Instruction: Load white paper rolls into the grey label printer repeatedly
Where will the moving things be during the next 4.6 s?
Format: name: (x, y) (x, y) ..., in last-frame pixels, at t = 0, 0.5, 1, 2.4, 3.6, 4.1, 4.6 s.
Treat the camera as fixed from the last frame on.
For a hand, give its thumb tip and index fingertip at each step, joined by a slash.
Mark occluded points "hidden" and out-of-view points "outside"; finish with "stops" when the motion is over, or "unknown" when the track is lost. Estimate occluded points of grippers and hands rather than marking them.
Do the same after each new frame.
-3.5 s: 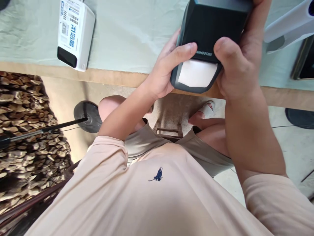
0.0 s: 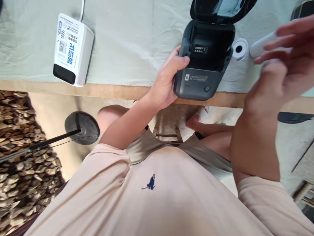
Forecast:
grey label printer: (204, 60) (205, 62) (204, 64) (210, 55) (207, 63) (210, 65) (208, 66)
white paper roll with wide black core: (265, 46) (254, 41) (239, 33) (206, 73) (196, 89) (213, 63) (213, 63)
left hand: (187, 59)/(194, 49) (190, 58)/(195, 52) (192, 64)/(202, 49) (198, 81)/(201, 47) (171, 68)/(177, 73) (194, 63)/(203, 52) (196, 65)/(207, 54)

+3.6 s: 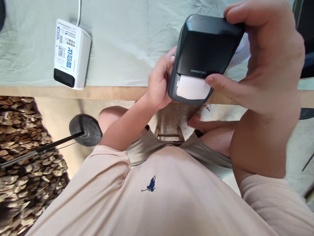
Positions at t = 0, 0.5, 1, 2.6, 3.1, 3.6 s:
white paper roll with narrow core: (241, 50) (241, 50) (241, 50) (241, 50) (238, 70) hidden
white paper roll with wide black core: (193, 87) (209, 59) (209, 59) (287, 40) stops
left hand: (167, 66)/(173, 71) (188, 60)/(198, 48) (191, 62)/(202, 50) (191, 57)/(205, 48) (192, 58)/(204, 53) (189, 57)/(198, 54)

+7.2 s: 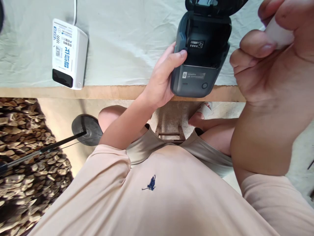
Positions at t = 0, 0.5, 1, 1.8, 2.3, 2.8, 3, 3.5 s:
grey label printer: (200, 56) (199, 56) (200, 56) (199, 56) (202, 56) (205, 49) (205, 51) (200, 53)
white paper roll with narrow core: (280, 33) (267, 29) (254, 18) (202, 54) (203, 60) (202, 63) (200, 76) (191, 84)
left hand: (185, 51)/(198, 46) (185, 51)/(193, 48) (187, 52)/(199, 43) (186, 51)/(198, 48) (194, 70)/(201, 49) (194, 72)/(200, 47) (194, 74)/(198, 44) (185, 56)/(196, 46)
right hand: (285, 10)/outside (295, 9)/outside (246, 46)/outside (214, 72)/(207, 56) (246, 36)/(259, 2) unknown

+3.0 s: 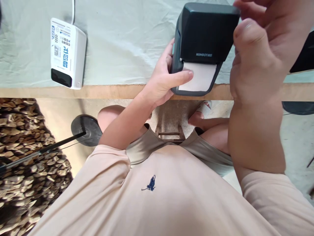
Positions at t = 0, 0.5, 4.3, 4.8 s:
grey label printer: (204, 49) (199, 51) (200, 51) (194, 59)
white paper roll with narrow core: (199, 75) (190, 82) (244, 39) (244, 39)
white paper roll with wide black core: (298, 13) (298, 13) hidden (216, 30)
left hand: (193, 72)/(197, 42) (184, 54)/(195, 44) (179, 47)/(203, 43) (187, 55)/(193, 47)
right hand: (258, 22)/outside (209, 62)/outside unknown

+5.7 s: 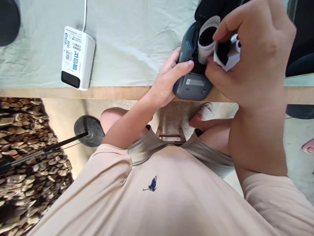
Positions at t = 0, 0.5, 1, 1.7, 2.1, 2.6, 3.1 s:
white paper roll with wide black core: (211, 41) (210, 37) (212, 38) (221, 39) (216, 48) (195, 58) (202, 68)
left hand: (192, 61)/(198, 51) (189, 60)/(194, 50) (188, 63)/(195, 52) (172, 72)/(193, 51) (183, 69)/(193, 49) (182, 56)/(191, 54) (194, 76)/(200, 56)
right hand: (224, 61)/(223, 38) (218, 49)/(226, 26) (215, 52)/(220, 20) (219, 40)/(232, 15) (212, 52)/(221, 33) (204, 75)/(197, 62) (253, 23)/outside

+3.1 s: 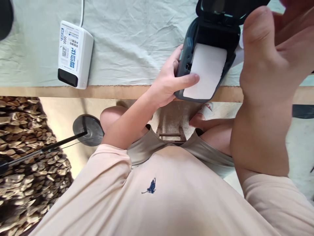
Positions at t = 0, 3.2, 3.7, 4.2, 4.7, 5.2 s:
grey label printer: (207, 60) (202, 56) (203, 54) (204, 53) (204, 55) (201, 57)
white paper roll with narrow core: (242, 43) (242, 43) (242, 43) (242, 43) (272, 13) (231, 24)
white paper roll with wide black core: (208, 66) hidden (290, 12) (310, 16) stops
left hand: (199, 74)/(206, 53) (186, 47)/(206, 47) (185, 46)/(204, 45) (186, 47)/(202, 45) (187, 48)/(210, 44) (194, 56)/(198, 42)

